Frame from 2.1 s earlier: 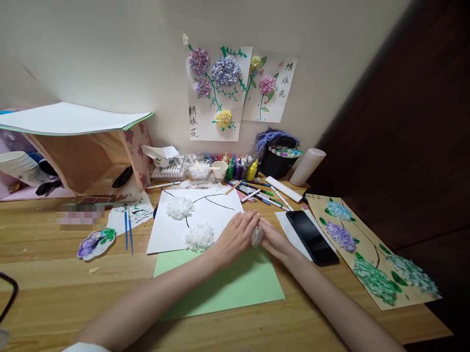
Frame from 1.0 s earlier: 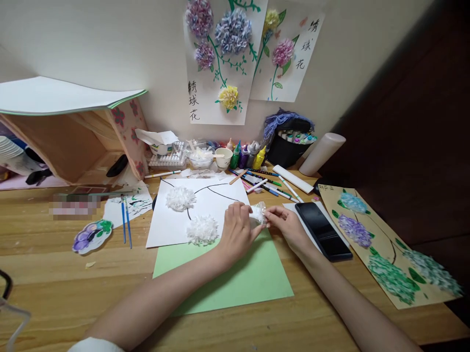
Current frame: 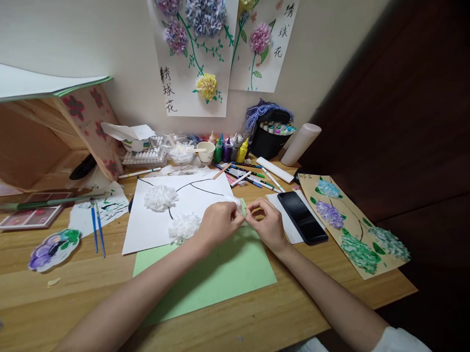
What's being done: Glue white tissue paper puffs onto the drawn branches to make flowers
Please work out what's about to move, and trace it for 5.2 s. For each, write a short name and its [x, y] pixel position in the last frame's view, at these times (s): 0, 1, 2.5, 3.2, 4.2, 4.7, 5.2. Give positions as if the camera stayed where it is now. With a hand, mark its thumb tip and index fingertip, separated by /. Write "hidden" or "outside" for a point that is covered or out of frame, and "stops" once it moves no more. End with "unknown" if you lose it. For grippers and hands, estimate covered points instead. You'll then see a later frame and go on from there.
small plastic bag of white clay: [242, 207] [248, 211] hidden [242, 189] stops
white brush pen with black tip: hidden hidden [268, 183] [277, 207] [226, 198] [223, 196] [232, 187]
left hand: [238, 214]/[234, 222] [246, 218]/[246, 194] [259, 194]/[254, 172] [162, 221]/[151, 240] [145, 225]/[145, 227] stops
right hand: [248, 210]/[249, 212] [252, 206]/[253, 218] [271, 182]/[269, 182] [282, 210]/[279, 208] [214, 194]/[213, 192] [214, 195]/[209, 193] [227, 184]/[222, 179]

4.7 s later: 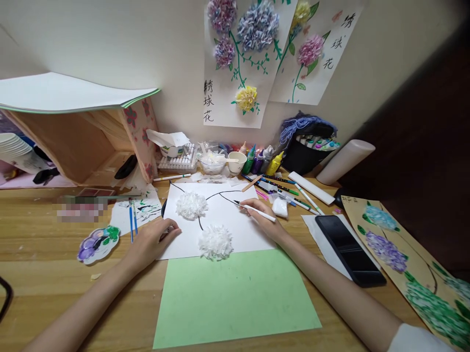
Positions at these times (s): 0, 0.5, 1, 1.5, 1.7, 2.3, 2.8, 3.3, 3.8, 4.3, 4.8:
white brush pen with black tip: [257, 211] [267, 201] [265, 209] [269, 213] [274, 207] [262, 206] [267, 205] [267, 205] [267, 205] [268, 204] [256, 212]
left hand: [178, 231]/[176, 232] [179, 231]/[177, 232] [179, 231]/[177, 232] [179, 231]/[177, 232] [179, 231]/[177, 232] [179, 231]/[176, 231] [179, 231]/[177, 232] [179, 232]/[177, 232] [179, 231]/[177, 232] [180, 232]/[177, 232] [173, 227]/[163, 237]
right hand: [248, 209]/[242, 205] [262, 198]/[255, 192] [260, 197]/[255, 211] [269, 195]/[262, 217] [278, 192]/[266, 210] [253, 205]/[250, 204] [258, 206]/[254, 206] [257, 205]/[254, 205] [256, 205]/[252, 206] [258, 201]/[255, 202] [248, 209]/[242, 201]

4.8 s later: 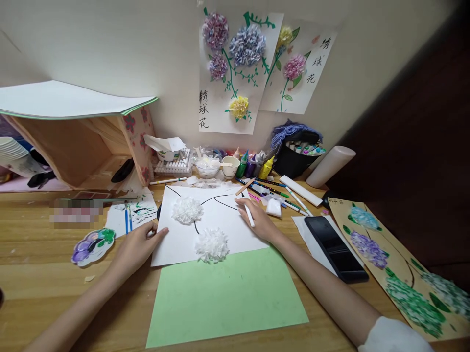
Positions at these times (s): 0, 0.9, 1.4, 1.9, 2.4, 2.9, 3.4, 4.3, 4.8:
small plastic bag of white clay: [273, 207] [273, 207] [273, 207] [273, 207] [273, 207] [284, 199] [278, 211] [280, 220] [275, 225]
white brush pen with black tip: [248, 213] [241, 205] [269, 222] [287, 230] [321, 247] [297, 221] [302, 228] stops
white sheet with drawn branches and tissue flowers: [211, 222] [204, 229] stops
small pen cap: hidden hidden [211, 210] [236, 220] [275, 225] hidden hidden hidden hidden
left hand: [169, 228]/[158, 238] [153, 233]/[140, 242] [214, 214]/[216, 215] [240, 219]/[240, 225] [283, 222]/[271, 231] [282, 203]/[275, 196] [268, 220]/[270, 211] [270, 226]/[271, 219] [269, 230]/[268, 228]
right hand: [240, 211]/[235, 203] [234, 201]/[230, 193] [256, 214]/[248, 211] [268, 223]/[262, 224] [292, 232]/[280, 238] [298, 216]/[286, 210] [288, 214]/[285, 212] [294, 215]/[285, 214] [279, 230]/[273, 219]

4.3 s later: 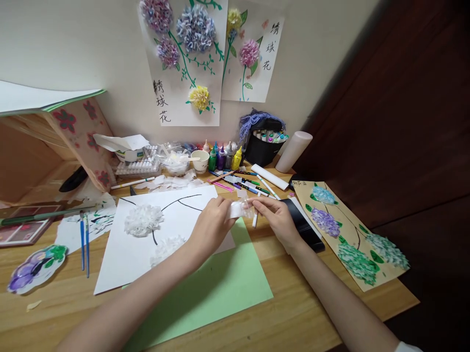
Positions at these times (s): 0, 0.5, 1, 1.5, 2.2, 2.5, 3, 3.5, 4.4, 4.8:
small plastic bag of white clay: [242, 209] [239, 215] [239, 212] [237, 215] [237, 210] [232, 206] [244, 193] hidden hidden hidden
small white clay ball: hidden hidden hidden hidden hidden [282, 192] [265, 197] [242, 195] [184, 170] [181, 169]
left hand: [233, 217]/[235, 210] [233, 221]/[233, 219] [235, 219]/[237, 217] [239, 221]/[234, 229] [239, 215]/[236, 220] [234, 210]/[232, 215] [239, 196]/[238, 190] [246, 213]/[246, 207] [183, 179]/[187, 163] [176, 166]/[182, 168]
right hand: [253, 203]/[246, 203] [242, 220]/[237, 210] [240, 218]/[239, 211] [238, 217]/[235, 211] [246, 218]/[242, 206] [275, 195]/[275, 196] [260, 198]/[260, 191] [251, 197]/[247, 199] [182, 170]/[185, 168] [179, 177]/[180, 156]

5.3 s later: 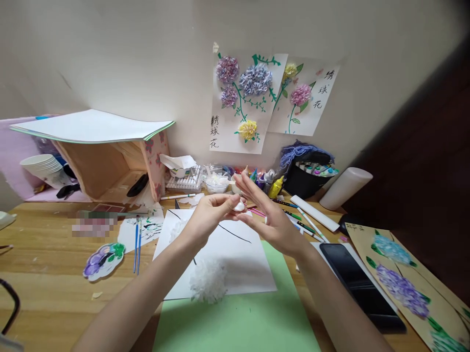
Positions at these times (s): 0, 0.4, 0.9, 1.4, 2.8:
left hand: [243, 195]/[247, 202] [253, 209]/[254, 210] [246, 196]/[258, 202] [248, 200]/[255, 203] [243, 209]/[246, 208]
right hand: [239, 216]/[240, 176] [244, 209]/[232, 197] [246, 206]/[236, 195] [249, 210]/[236, 187] [240, 202]/[236, 198]

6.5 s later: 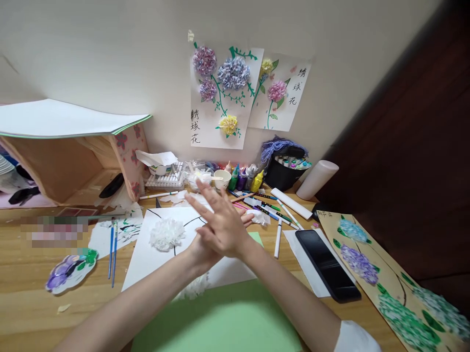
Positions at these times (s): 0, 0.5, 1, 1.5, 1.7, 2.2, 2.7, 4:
white sheet with drawn branches and tissue flowers: [187, 248] [187, 248] [187, 248] [195, 247] [194, 246] [187, 269] [188, 266] [190, 266]
small white clay ball: hidden [216, 215] [217, 208] [223, 212] [227, 211] [225, 221] hidden [224, 231]
left hand: [225, 207]/[238, 195] [217, 203]/[225, 202] [219, 196]/[232, 199] [142, 215]/[142, 208] [137, 232]/[135, 227] [134, 244]/[137, 236] [134, 243]/[135, 235] [199, 240]/[205, 236]
right hand: [191, 230]/[185, 197] [214, 221]/[216, 202] [218, 209]/[218, 201] [221, 213]/[220, 207] [224, 215]/[224, 211] [224, 221]/[223, 218] [226, 235]/[216, 226] [233, 237]/[229, 213]

